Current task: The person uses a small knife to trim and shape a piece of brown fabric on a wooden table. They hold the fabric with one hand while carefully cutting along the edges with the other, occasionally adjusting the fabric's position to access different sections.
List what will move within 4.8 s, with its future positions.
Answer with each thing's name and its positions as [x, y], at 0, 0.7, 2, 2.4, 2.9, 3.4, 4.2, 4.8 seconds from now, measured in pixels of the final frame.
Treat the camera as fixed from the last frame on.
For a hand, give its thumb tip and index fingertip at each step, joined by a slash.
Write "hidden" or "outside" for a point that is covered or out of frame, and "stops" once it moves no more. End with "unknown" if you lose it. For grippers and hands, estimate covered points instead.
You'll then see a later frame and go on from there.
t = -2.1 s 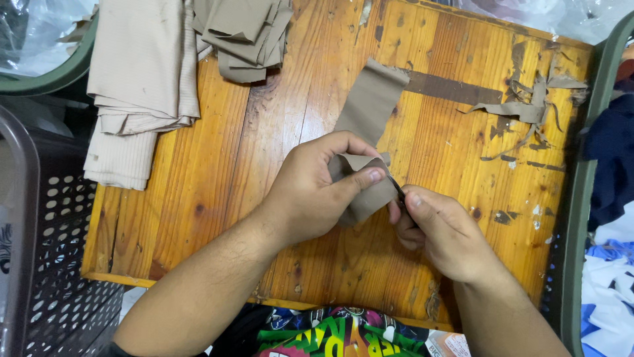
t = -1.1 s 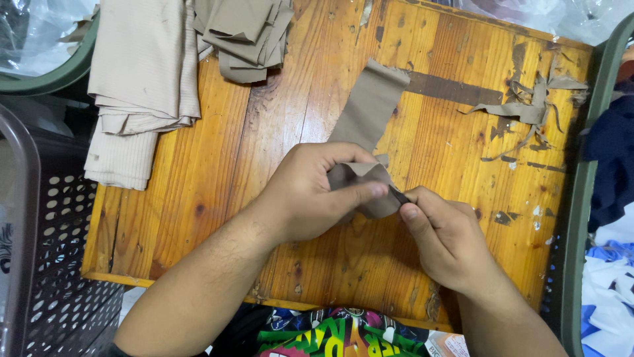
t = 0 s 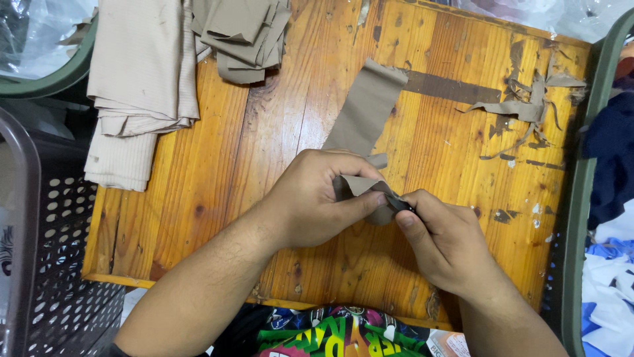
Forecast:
brown fabric strip: [361, 182] [361, 185] [363, 195] [364, 197] [361, 188] [363, 194] [366, 198] [368, 204]
black-bladed thread snips: [398, 203] [399, 199] [396, 206] [395, 207] [394, 200] [392, 193] [394, 191] [398, 190]
left hand: [384, 196]/[388, 199] [381, 191]/[382, 194] [385, 204]/[388, 207] [387, 204]/[388, 214] [375, 185]/[380, 189] [371, 170]/[366, 180] [377, 174]/[378, 185] [383, 184]/[381, 183]
right hand: [404, 214]/[397, 218] [407, 211]/[401, 215] [401, 217]/[409, 234] [401, 216]/[405, 232] [403, 208]/[409, 230] [408, 202]/[422, 230] stops

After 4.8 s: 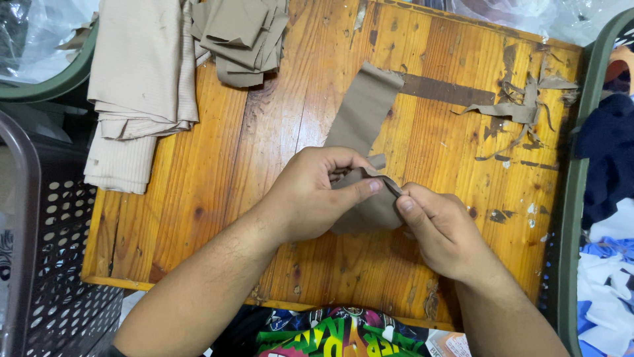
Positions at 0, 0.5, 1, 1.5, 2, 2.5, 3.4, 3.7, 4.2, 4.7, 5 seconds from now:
brown fabric strip: [367, 203] [360, 184] [359, 187] [362, 184] [374, 203] [373, 206] [373, 203] [371, 201] [370, 202] [372, 204] [371, 197]
left hand: [381, 184]/[378, 183] [379, 190]/[383, 195] [377, 197]/[384, 197] [384, 188]/[388, 191] [375, 178]/[378, 195] [370, 178]/[374, 193] [373, 173]/[374, 188] [369, 171]/[373, 187] [368, 172]/[372, 188] [367, 175]/[372, 189] [365, 166]/[365, 189]
right hand: [402, 199]/[416, 227] [401, 204]/[410, 228] [403, 205]/[394, 227] [409, 199]/[392, 231] [406, 199]/[381, 219] [405, 198]/[382, 219] [409, 200]/[384, 225] [403, 199]/[385, 227] [402, 200]/[384, 227] [405, 202]/[389, 228] [404, 198]/[387, 222]

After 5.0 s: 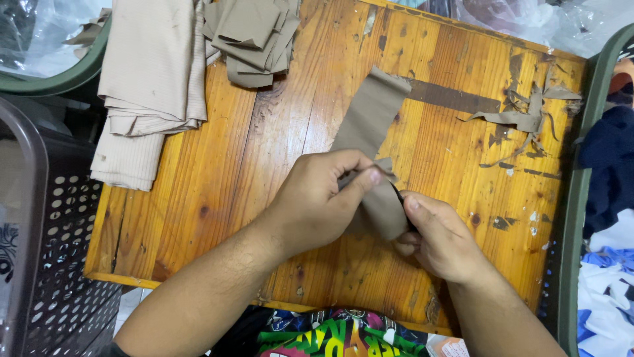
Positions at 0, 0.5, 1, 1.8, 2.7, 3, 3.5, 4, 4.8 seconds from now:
brown fabric strip: [379, 200] [379, 196] [380, 199] [379, 202] [389, 206] [388, 205] [387, 212] [387, 211] [388, 202]
black-bladed thread snips: [400, 198] [397, 194] [397, 193] [397, 197] [404, 193] [403, 193] [403, 193] [402, 195] [426, 184]
left hand: [375, 169]/[374, 192] [372, 154]/[379, 168] [379, 160]/[386, 163] [378, 160]/[384, 165] [382, 176]/[387, 153] [383, 173]/[381, 147] [385, 184]/[379, 154] [386, 182]/[373, 157] [385, 179]/[373, 153]
right hand: [410, 202]/[393, 225] [404, 200]/[385, 220] [407, 203]/[386, 222] [406, 206]/[384, 222] [414, 200]/[398, 227] [413, 200]/[399, 228] [411, 200]/[410, 230] [412, 202]/[400, 227] [438, 174]/[409, 195]

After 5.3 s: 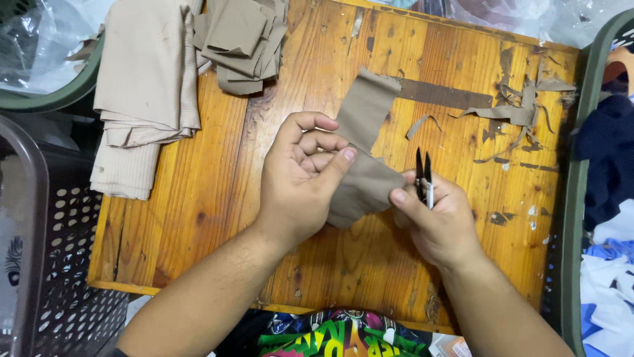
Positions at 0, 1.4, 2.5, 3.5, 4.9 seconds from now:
brown fabric strip: [363, 174] [352, 149] [351, 171] [336, 164] [340, 165]
black-bladed thread snips: [424, 182] [438, 101] [442, 173] [395, 182] [378, 203]
left hand: [349, 153]/[332, 131] [347, 141]/[312, 82] [360, 177]/[357, 174] [332, 149]/[336, 140] [354, 173]/[348, 146]
right hand: [397, 194]/[401, 182] [380, 121]/[424, 119] [401, 178]/[404, 175] [402, 181]/[379, 187] [384, 206]/[370, 224]

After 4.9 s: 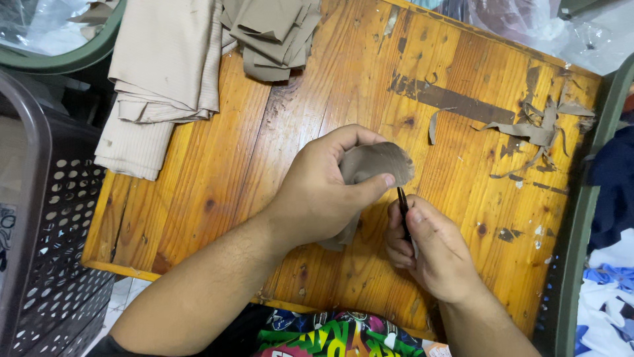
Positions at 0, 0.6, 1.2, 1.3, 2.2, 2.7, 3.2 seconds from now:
left hand: [391, 176]/[383, 147] [392, 179]/[393, 148] [391, 180]/[393, 147] [391, 179]/[392, 148] [385, 158]/[383, 177] [385, 175]/[386, 156] [388, 179]/[393, 153]

